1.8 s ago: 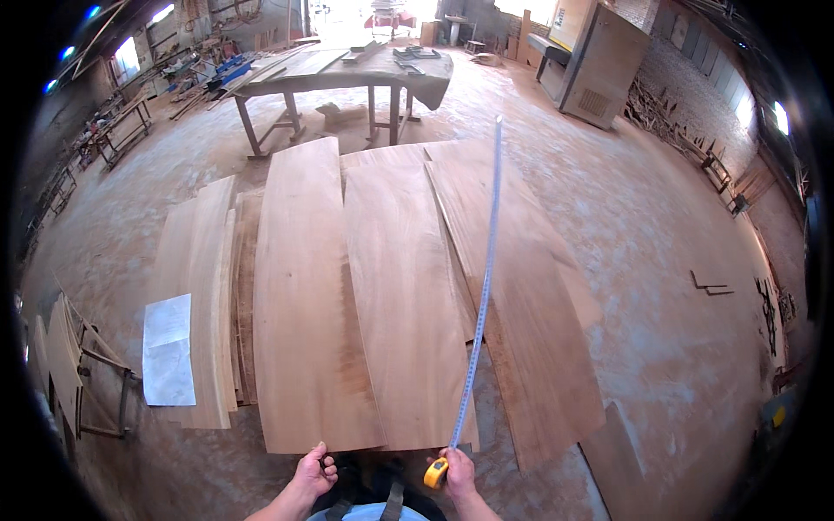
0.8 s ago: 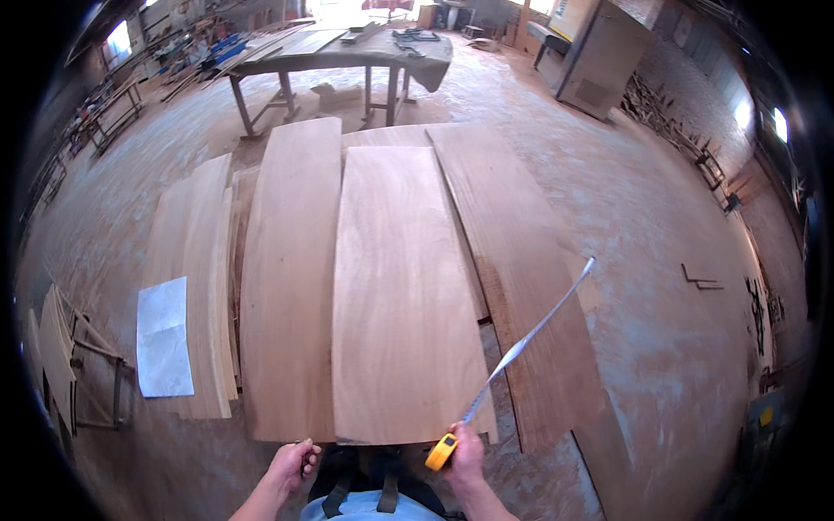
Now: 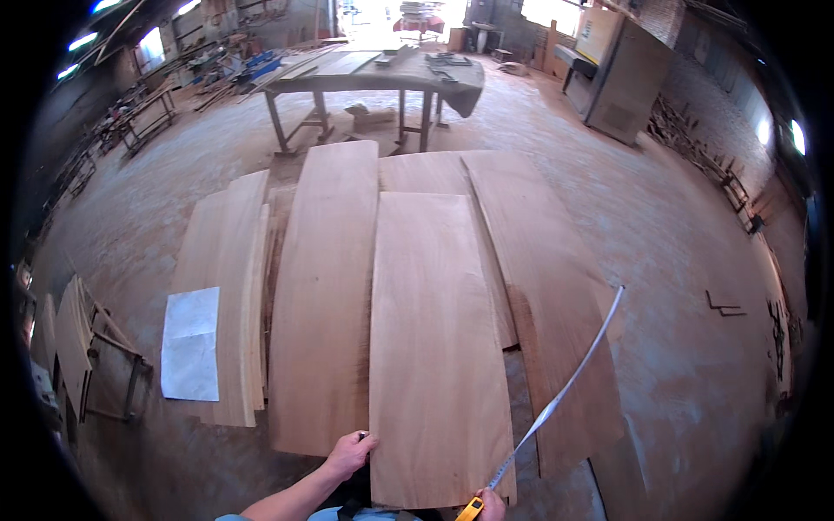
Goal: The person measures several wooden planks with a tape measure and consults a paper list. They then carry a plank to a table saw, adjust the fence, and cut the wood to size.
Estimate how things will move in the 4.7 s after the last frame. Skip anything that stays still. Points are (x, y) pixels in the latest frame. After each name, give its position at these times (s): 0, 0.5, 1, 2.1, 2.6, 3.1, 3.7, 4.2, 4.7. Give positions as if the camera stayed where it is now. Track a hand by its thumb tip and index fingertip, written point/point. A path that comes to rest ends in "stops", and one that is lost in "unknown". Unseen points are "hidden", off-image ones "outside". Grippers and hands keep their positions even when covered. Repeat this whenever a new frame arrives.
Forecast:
yellow tape measure: (470, 509) (449, 506) (432, 500) (464, 499) (475, 505) (473, 518) (550, 499) (590, 457) (572, 477)
black pen: hidden hidden (317, 425) hidden (313, 403) (263, 392) (209, 376) stops
reddish plank with a brown bark edge: (554, 300) (554, 300) (554, 300) (554, 300) (554, 300) (554, 300) (554, 300) (551, 303) (544, 314)
left hand: (376, 436)/(380, 441) (348, 430)/(349, 438) (322, 422)/(322, 429) (354, 457)/(355, 462) (323, 403)/(325, 400) (213, 365)/(213, 359) (249, 381)/(246, 366) (506, 432)/(497, 428) (508, 412)/(501, 407)
right hand: (486, 489)/(475, 494) (462, 487)/(453, 491) (449, 479)/(438, 482) (478, 481)/(470, 485) (492, 485)/(481, 491) (491, 499)/(479, 500) (572, 484)/(562, 487) (607, 442)/(600, 445) (588, 456)/(577, 458)

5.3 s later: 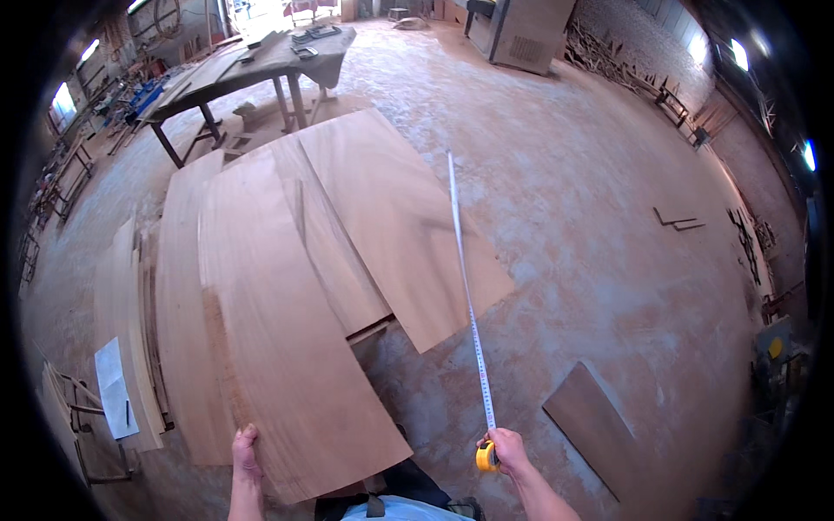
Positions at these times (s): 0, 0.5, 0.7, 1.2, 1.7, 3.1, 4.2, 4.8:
yellow tape measure: (486, 456) (502, 413) (495, 392) (483, 347) (488, 336) (494, 332) (503, 346) (504, 346)
right hand: (491, 430)/(485, 438) (502, 387)/(497, 397) (492, 367)/(489, 377) (477, 322)/(477, 333) (482, 310)/(481, 322) (486, 306)/(485, 317) (498, 318)/(499, 328) (499, 318)/(499, 327)

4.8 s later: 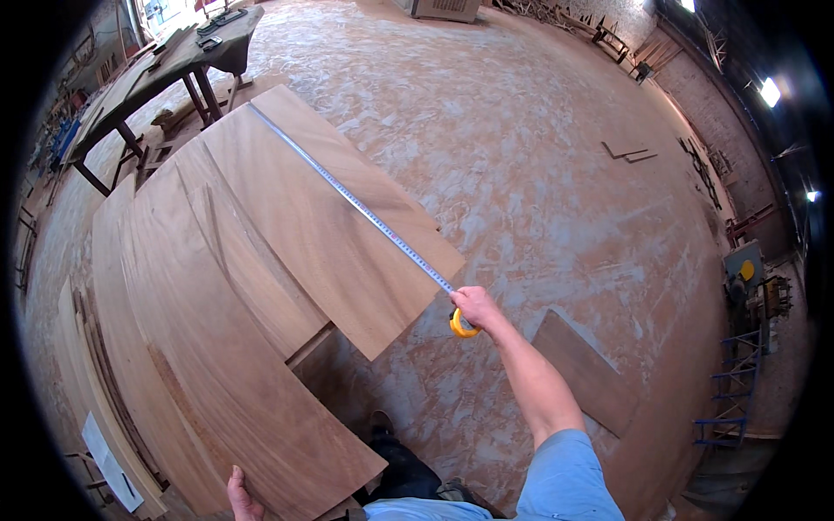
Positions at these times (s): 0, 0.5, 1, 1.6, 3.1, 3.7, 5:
yellow tape measure: (464, 323) (463, 322) (452, 328) (451, 344) (450, 335) (451, 332) (369, 451)
right hand: (452, 294)/(455, 303) (451, 292)/(454, 299) (441, 302)/(440, 311) (440, 319)/(437, 326) (436, 308)/(440, 319) (437, 306)/(439, 317) (348, 426)/(349, 432)

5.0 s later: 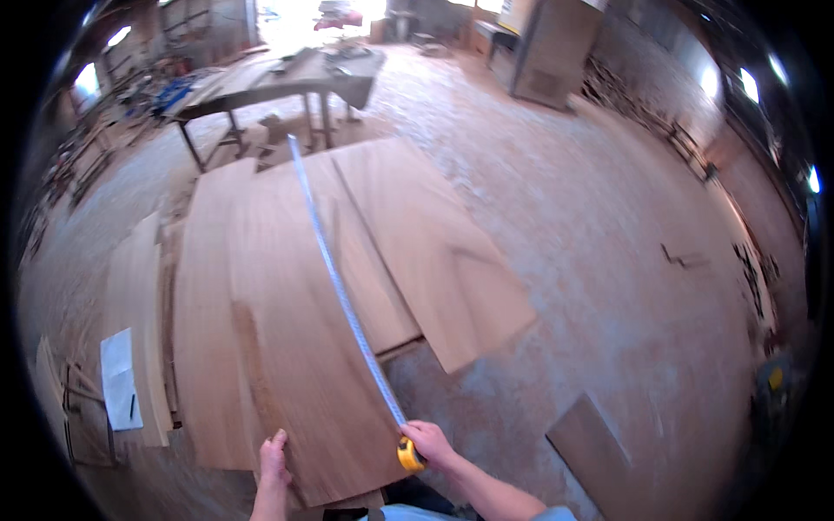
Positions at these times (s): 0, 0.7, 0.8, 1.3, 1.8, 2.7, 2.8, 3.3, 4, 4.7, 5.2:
yellow tape measure: (410, 455) (483, 443) (497, 429) (536, 402) (512, 379) (529, 385) (528, 385) (547, 393) (493, 446) (438, 438) (492, 427)
reddish plank with a brown bark edge: (305, 336) (304, 344) (295, 344) (244, 346) (266, 345) (278, 343) (273, 344) (283, 335) (320, 329) (316, 325) (368, 302)
left hand: (280, 432)/(284, 433) (275, 434)/(283, 439) (269, 433)/(281, 437) (246, 440)/(254, 447) (259, 447)/(262, 457) (266, 447)/(271, 456) (265, 449)/(269, 459) (271, 446)/(277, 456) (300, 442)/(299, 445) (302, 435)/(308, 438) (343, 423)/(352, 432)
right hand: (401, 427)/(398, 435) (489, 417)/(481, 419) (504, 405)/(495, 409) (540, 381)/(531, 385) (516, 357)/(511, 359) (531, 362)/(523, 368) (531, 363)/(523, 368) (550, 371)/(545, 374) (482, 419)/(476, 424) (430, 407)/(428, 417) (489, 394)/(486, 405)

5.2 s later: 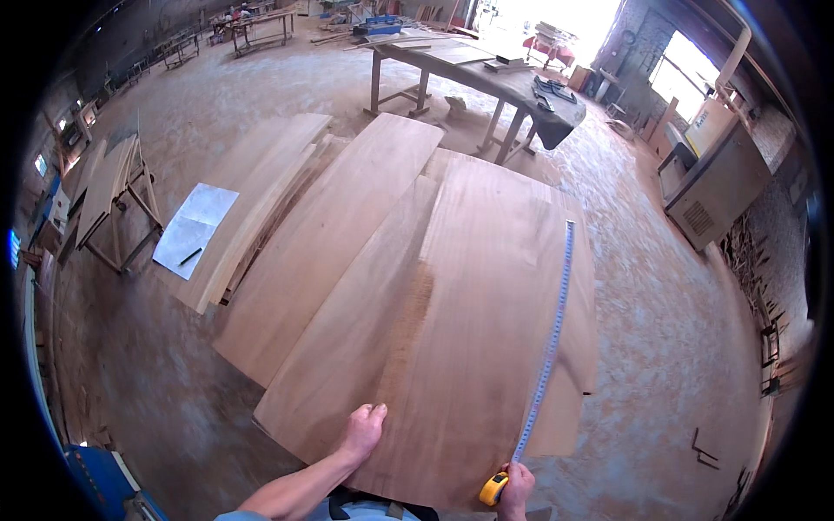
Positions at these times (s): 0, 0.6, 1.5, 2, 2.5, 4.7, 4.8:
yellow tape measure: (494, 488) (554, 478) (503, 493) (377, 505) (352, 510) (387, 488) (386, 486)
shorter pale plank: (354, 326) (354, 326) (354, 326) (383, 328) (381, 327) (446, 326) (447, 326)
reddish plank with a brown bark edge: (482, 326) (546, 343) (536, 349) stops
left hand: (383, 406)/(382, 417) (446, 419)/(439, 407) (250, 413)/(248, 409) (274, 406)/(280, 408) (271, 393)/(281, 400) (359, 500)/(369, 444) (362, 497)/(373, 446)
right hand: (514, 462)/(504, 469) (567, 455)/(559, 462) (526, 469)/(511, 475) (404, 488)/(392, 487) (382, 491)/(369, 492) (408, 468)/(398, 467) (407, 465)/(396, 465)

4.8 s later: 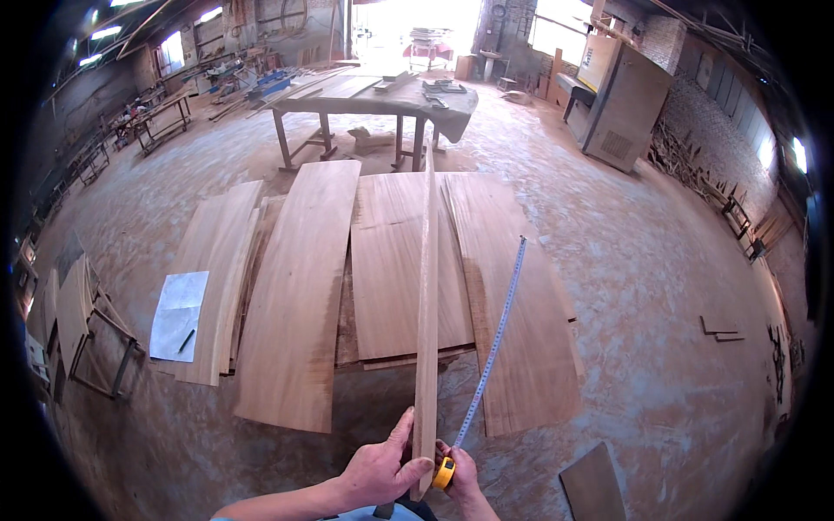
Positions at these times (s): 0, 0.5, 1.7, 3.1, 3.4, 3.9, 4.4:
yellow tape measure: (443, 472) (450, 472) outside (278, 400) (277, 381) (277, 381) hidden
shorter pale plank: (427, 306) (434, 304) (450, 379) (449, 380) (444, 378) (448, 381) (442, 421)
left hand: (428, 459)/(415, 413) (396, 431)/(411, 421) (376, 428)/(368, 390) (377, 412)/(388, 421) (372, 415)/(387, 422) (386, 449)/(403, 451) (375, 369)/(383, 372)
right hand: (452, 447)/(442, 450) (462, 448)/(450, 450) (386, 500)/(379, 497) (288, 394)/(305, 392) (283, 411)/(302, 392) outside/(355, 506) outside

